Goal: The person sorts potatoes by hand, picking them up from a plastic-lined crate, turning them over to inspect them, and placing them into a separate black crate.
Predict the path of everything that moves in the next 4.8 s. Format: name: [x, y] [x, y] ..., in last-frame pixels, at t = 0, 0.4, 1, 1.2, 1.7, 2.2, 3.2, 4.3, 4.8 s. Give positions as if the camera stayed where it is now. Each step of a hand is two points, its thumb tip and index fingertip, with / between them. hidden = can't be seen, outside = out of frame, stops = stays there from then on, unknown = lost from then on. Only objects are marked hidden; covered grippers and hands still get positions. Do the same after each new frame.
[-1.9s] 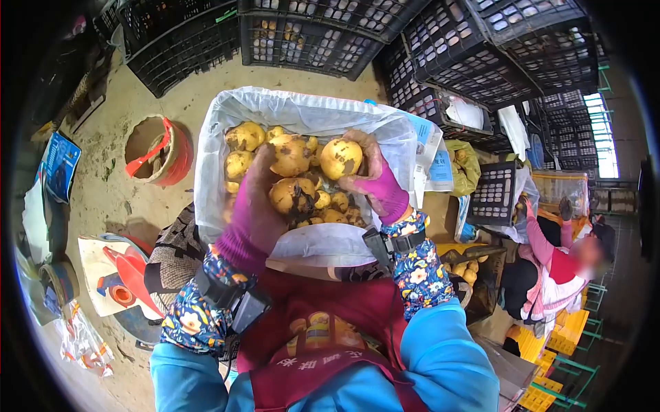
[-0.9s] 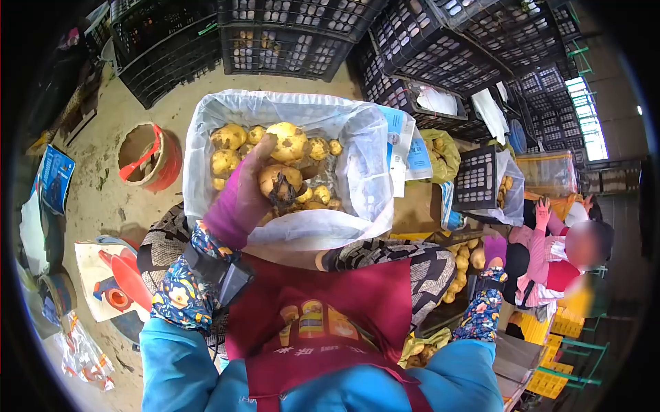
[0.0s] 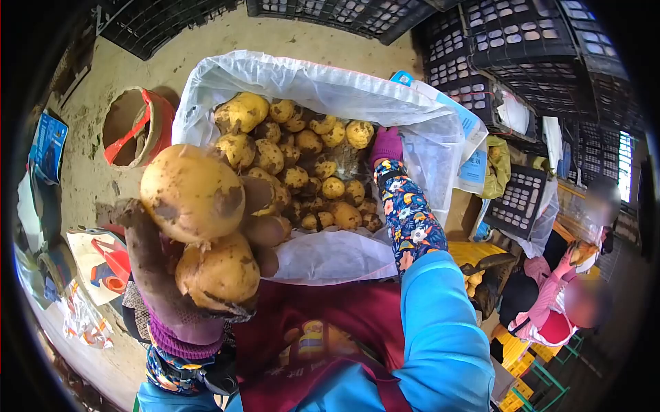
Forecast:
mud-flecked yellow potato: [192, 193] [207, 180] [475, 287] [517, 331] outside hidden hidden hidden hidden
muddy golden-brown potato: [218, 270] [234, 255] [449, 319] [480, 352] outside hidden hidden hidden hidden
smooth oval golden potato: [345, 215] [345, 215] [345, 215] [345, 215] [345, 215] [345, 215] [345, 215] [253, 236] [277, 229]
left hand: [118, 203]/[213, 161] [137, 193]/[226, 162] [396, 326]/[417, 258] [521, 365]/[542, 328] [523, 363]/[531, 350] [484, 336]/[493, 301] [309, 296]/[313, 286] [218, 193]/[274, 152] [361, 258]/[355, 187]
right hand: [375, 143]/[381, 124] [373, 140]/[381, 125] [501, 298]/[448, 272] [478, 359]/[526, 317] outside [549, 357]/[552, 351] [353, 190]/[356, 183] [324, 198]/[340, 174] [396, 168]/[353, 186]

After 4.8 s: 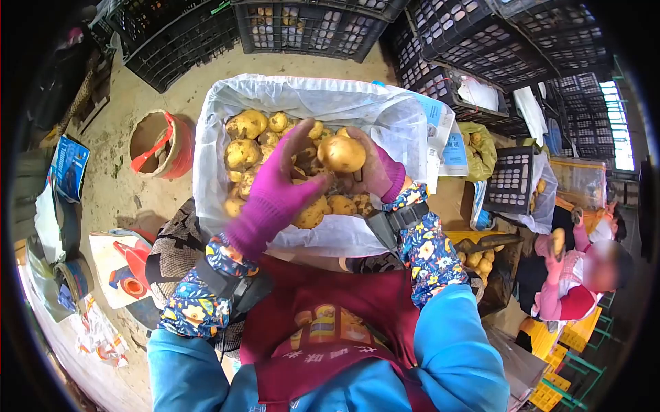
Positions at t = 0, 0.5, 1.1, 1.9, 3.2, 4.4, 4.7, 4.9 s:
smooth oval golden potato: [275, 198] [290, 183] [411, 212] [439, 259] hidden hidden hidden hidden
speckled golden potato: [341, 153] [343, 169] [524, 291] [498, 299] hidden hidden hidden hidden
left hand: [327, 174]/[314, 125] [314, 197]/[321, 166] [532, 280]/[525, 290] [498, 301]/[499, 290] [246, 131]/[260, 124] [318, 163]/[317, 144] [318, 166]/[317, 149] [290, 163]/[294, 152]
right hand: [352, 127]/[326, 148] [338, 188]/[349, 143] [538, 310]/[541, 293] [411, 327]/[410, 320] [371, 224]/[375, 216] [567, 393]/[574, 391] [547, 391]/[552, 393] [567, 324]/[567, 326]

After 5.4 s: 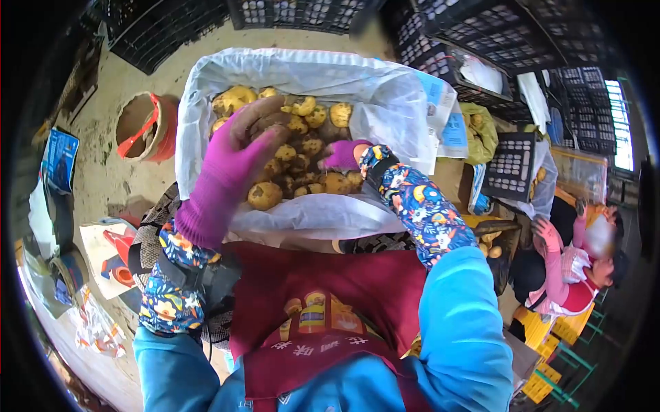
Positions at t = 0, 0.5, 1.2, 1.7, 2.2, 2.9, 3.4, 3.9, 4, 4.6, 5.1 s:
large oblong potato: [335, 183] [335, 162] [328, 139] [355, 168] [358, 170] [533, 277] hidden hidden hidden hidden hidden
elongated pale potato: hidden hidden hidden hidden hidden hidden [389, 206] [352, 190] [348, 188] [335, 150] [346, 159]
left hand: [277, 127]/[279, 102] [274, 126]/[270, 100] [313, 163]/[299, 96] [337, 184]/[344, 112] [332, 180]/[337, 113] [259, 114]/[269, 120] [258, 123]/[273, 109] [253, 94]/[269, 88] [247, 95]/[264, 91] [314, 147]/[311, 133] [315, 187]/[332, 125]
right hand: [320, 167]/[332, 163] [337, 165]/[328, 150] [371, 155]/[354, 114] [341, 196]/[372, 127] [421, 151]/[386, 131] [557, 278]/[548, 257] [530, 231]/[525, 228] [340, 185]/[343, 171] [347, 190]/[350, 177] [334, 171]/[342, 121] [402, 125]/[375, 122]

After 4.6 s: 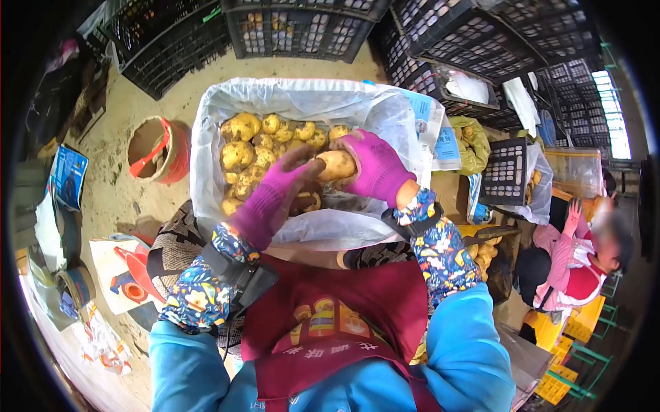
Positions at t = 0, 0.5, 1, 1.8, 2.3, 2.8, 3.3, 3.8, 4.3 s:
plump round yellow potato: [339, 134] [339, 134] [339, 134] [339, 134] [339, 134] [346, 136] [343, 177] [337, 170] [490, 215]
left hand: [316, 163]/[312, 152] [318, 194]/[329, 143] [326, 190]/[336, 149] [312, 169]/[316, 132] [266, 129]/[270, 110] [276, 126]/[276, 120] [328, 187]/[336, 151] [326, 191]/[322, 149] [315, 170]/[299, 176]
right hand: [334, 185]/[338, 141] [389, 140]/[367, 140] [341, 197]/[370, 133] [500, 275]/[506, 270] [319, 151]/[325, 136] [340, 140]/[346, 127] [368, 160]/[369, 139] [380, 153]/[361, 152] [519, 215]/[502, 192]

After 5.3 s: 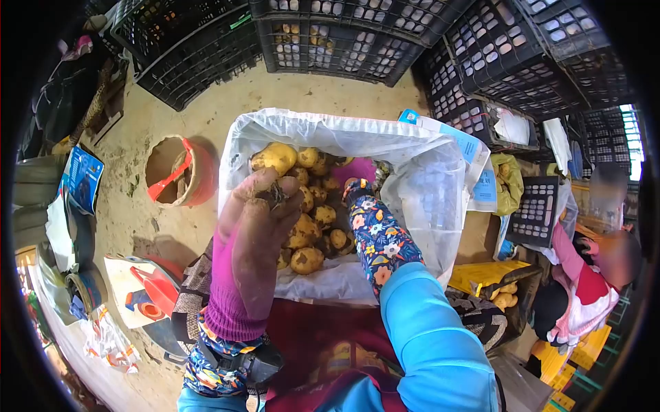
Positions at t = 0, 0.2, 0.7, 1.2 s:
small round potato: hidden [356, 173] [396, 273] [528, 328]
left hand: [254, 192]/[270, 174] [276, 204]/[288, 181] [376, 236]/[376, 224] [405, 284]/[400, 241]
right hand: [334, 168]/[360, 157] [347, 180]/[353, 165] [388, 294]/[404, 251] [522, 331]/[541, 317]

